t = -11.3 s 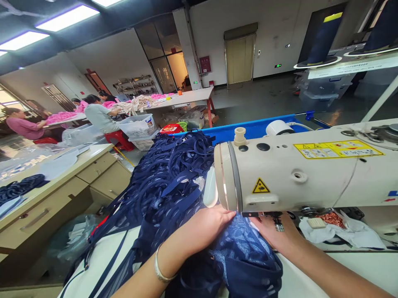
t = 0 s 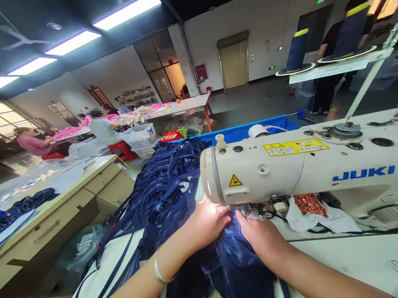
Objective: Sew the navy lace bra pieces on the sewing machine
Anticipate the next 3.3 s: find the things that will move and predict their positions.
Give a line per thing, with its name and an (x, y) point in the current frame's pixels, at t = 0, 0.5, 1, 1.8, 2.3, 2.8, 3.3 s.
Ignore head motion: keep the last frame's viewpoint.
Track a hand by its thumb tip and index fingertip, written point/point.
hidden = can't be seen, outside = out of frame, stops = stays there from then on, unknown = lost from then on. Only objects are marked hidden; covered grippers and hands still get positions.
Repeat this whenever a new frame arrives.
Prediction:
navy lace bra piece: (235, 252) (229, 246) (231, 248) (232, 250) (233, 251) (233, 251) (236, 253)
left hand: (228, 215)/(232, 211) (223, 194)/(228, 185) (230, 216)/(236, 208) (226, 211)/(233, 206) (224, 213)/(227, 214) (224, 213)/(227, 213) (224, 214)/(230, 209)

